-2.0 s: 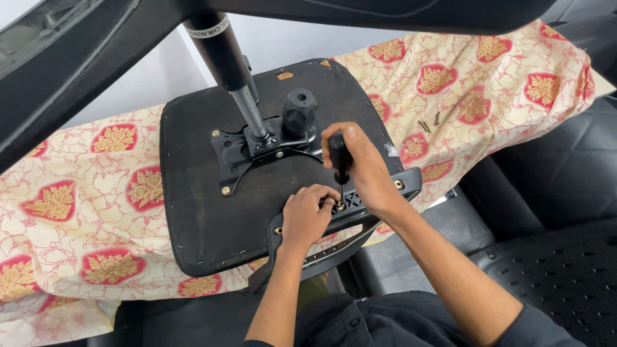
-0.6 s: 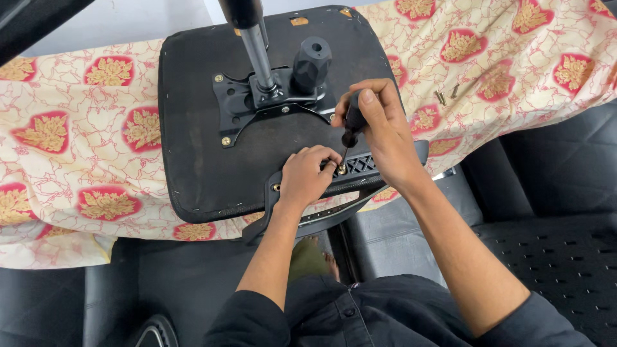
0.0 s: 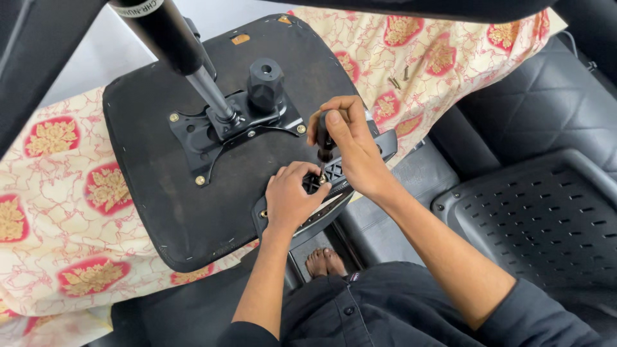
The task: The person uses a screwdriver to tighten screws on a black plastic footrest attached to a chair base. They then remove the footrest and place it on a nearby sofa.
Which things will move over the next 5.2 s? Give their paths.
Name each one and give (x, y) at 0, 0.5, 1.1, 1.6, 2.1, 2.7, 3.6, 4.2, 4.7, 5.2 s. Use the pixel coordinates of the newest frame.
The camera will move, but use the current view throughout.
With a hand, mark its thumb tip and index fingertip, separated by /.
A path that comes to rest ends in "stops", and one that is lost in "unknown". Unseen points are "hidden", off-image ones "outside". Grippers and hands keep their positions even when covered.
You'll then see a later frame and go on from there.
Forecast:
black-handled screwdriver: (325, 144) (320, 145) (314, 152) (312, 151) (316, 146) (315, 141) (319, 139) (329, 136) (330, 145) (339, 148)
left hand: (328, 186)/(317, 176) (329, 193)/(315, 181) (331, 196)/(316, 183) (334, 196)/(317, 185) (330, 191)/(313, 177) (320, 191)/(304, 175) (327, 192)/(308, 176) (335, 190)/(316, 178) (335, 192)/(316, 179) (336, 195)/(319, 182)
right hand: (332, 113)/(324, 110) (334, 113)/(311, 119) (314, 126)/(308, 120) (304, 123)/(296, 123) (307, 125)/(298, 114) (314, 108)/(296, 107) (322, 97)/(297, 109) (338, 94)/(314, 103) (349, 103)/(322, 119) (368, 108)/(339, 113)

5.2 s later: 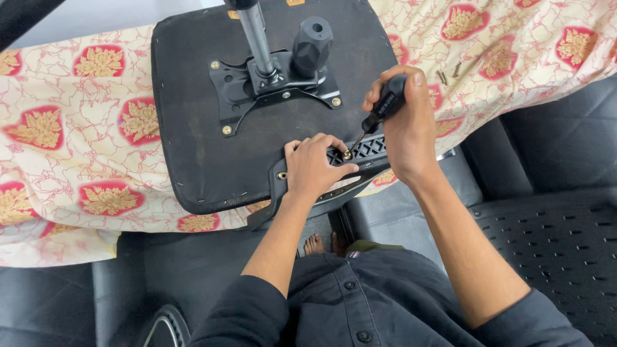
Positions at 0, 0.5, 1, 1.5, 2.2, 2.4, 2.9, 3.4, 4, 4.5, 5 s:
black-handled screwdriver: (377, 115) (375, 113) (365, 115) (360, 112) (367, 115) (370, 117) (363, 120) (356, 120) (348, 121) (363, 117) (364, 115)
brass screw: (347, 154) (342, 153) (336, 152) (336, 149) (335, 150) (336, 150) stops
left hand: (357, 171)/(342, 155) (355, 170)/(341, 153) (351, 171)/(339, 154) (351, 168)/(337, 153) (347, 160)/(337, 153) (346, 158)/(338, 151) (349, 160)/(341, 153) stops
right hand: (419, 75)/(386, 78) (407, 75)/(383, 78) (400, 76)/(374, 75) (390, 81)/(368, 78) (407, 80)/(378, 82) (412, 84)/(381, 85) (389, 87)/(376, 83) (381, 84)/(355, 97) (362, 95)/(348, 100) (389, 78)/(370, 85) (398, 78)/(371, 81)

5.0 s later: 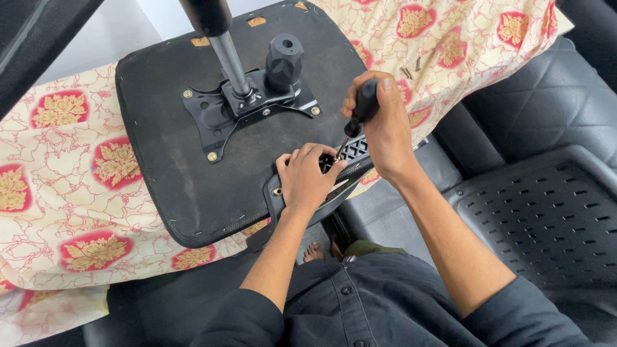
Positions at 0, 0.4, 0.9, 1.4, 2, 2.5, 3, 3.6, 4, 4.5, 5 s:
black-handled screwdriver: (358, 117) (350, 117) (353, 117) (345, 120) (350, 123) (352, 122) (350, 121) (350, 127) (353, 121) (358, 120) (354, 123)
right hand: (386, 77)/(358, 84) (373, 83)/(350, 82) (382, 77)/(358, 81) (354, 83)/(345, 85) (365, 88)/(340, 97) (368, 90)/(344, 96) (364, 93)/(343, 94) (357, 96)/(351, 89) (373, 82)/(344, 94) (379, 82)/(350, 87) (370, 89)/(346, 91)

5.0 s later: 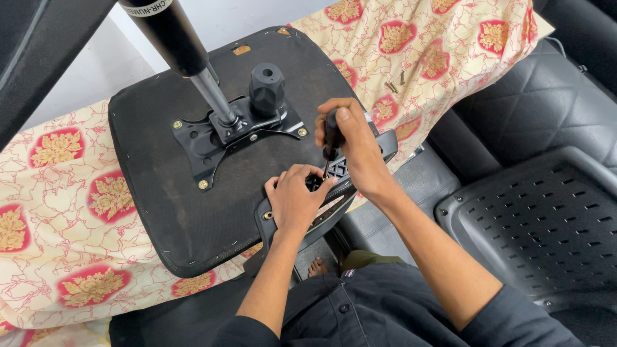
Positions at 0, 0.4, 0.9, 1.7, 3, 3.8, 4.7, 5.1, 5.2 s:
black-handled screwdriver: (332, 142) (324, 142) (329, 141) (327, 146) (338, 166) (339, 171) (358, 164) (379, 156) (387, 153)
black plastic armrest with lattice bar: (328, 179) (328, 179) (328, 179) (328, 179) (325, 181) (326, 179) (343, 171) (363, 164) (367, 165)
brass screw: (325, 176) (325, 178) (325, 178) (326, 178) (322, 175) (321, 173) (336, 167) (355, 160) (361, 157)
left hand: (336, 181)/(320, 179) (335, 180)/(320, 178) (335, 180)/(321, 178) (336, 182)/(321, 180) (326, 178)/(317, 177) (321, 178)/(316, 166) (327, 177)/(316, 169) (344, 172)/(334, 163) (350, 171)/(341, 164)
right hand: (342, 109)/(321, 111) (333, 109)/(310, 113) (341, 109)/(319, 112) (330, 115)/(326, 114) (331, 178)/(327, 164) (328, 180)/(326, 166) (346, 174)/(345, 159) (365, 166)/(363, 154) (375, 163)/(372, 154)

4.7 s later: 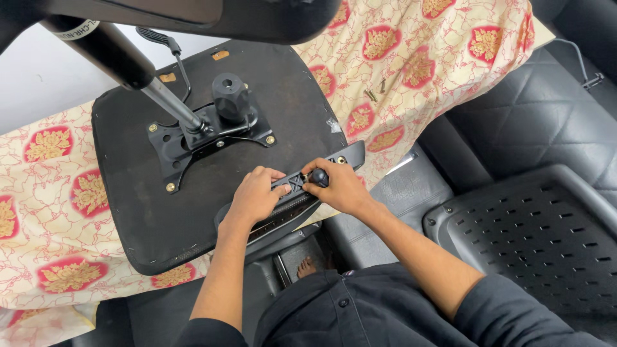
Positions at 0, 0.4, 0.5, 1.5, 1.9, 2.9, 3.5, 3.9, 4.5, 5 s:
black-handled screwdriver: (319, 177) (341, 171) (352, 168) (408, 97) (439, 129) (401, 227) (225, 266) (112, 346) outside outside
black plastic armrest with lattice bar: (297, 184) (311, 182) (314, 183) (386, 153) (390, 162) (350, 237) (215, 293) outside outside outside
brass screw: (304, 177) (332, 169) (341, 165) (408, 94) (346, 108) stops
left hand: (289, 188)/(282, 178) (305, 184)/(299, 174) (312, 184)/(307, 175) (394, 149)/(393, 142) (397, 156)/(391, 150) (353, 246)/(349, 232) (202, 332)/(185, 315) outside outside outside
right hand: (305, 186)/(306, 172) (325, 180)/(326, 168) (336, 177)/(337, 168) (394, 109)/(402, 105) (408, 138)/(403, 127) (372, 249)/(362, 223) (216, 288)/(191, 281) outside outside outside

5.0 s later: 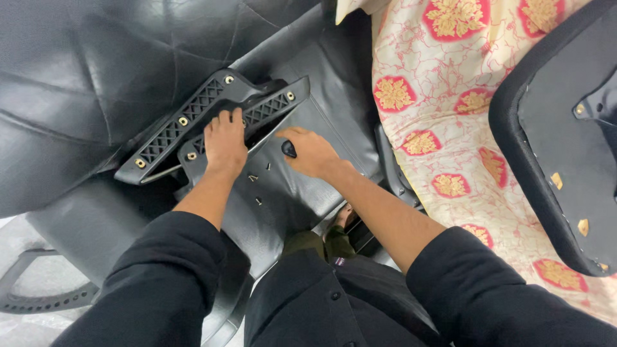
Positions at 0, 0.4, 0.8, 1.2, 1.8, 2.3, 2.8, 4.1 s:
black-handled screwdriver: (297, 152) (314, 166) (385, 184) (487, 247) outside outside outside outside
black plastic armrest with lattice bar: (243, 123) (256, 123) (282, 120) (282, 120) (282, 120) (282, 120) hidden hidden
left hand: (240, 130)/(237, 111) (247, 149)/(240, 117) (350, 170)/(339, 137) (457, 212)/(459, 197) (608, 308)/(607, 300) outside outside outside
right hand: (288, 157)/(278, 136) (308, 174)/(299, 155) (373, 191)/(374, 173) (470, 242)/(479, 228) outside outside outside outside

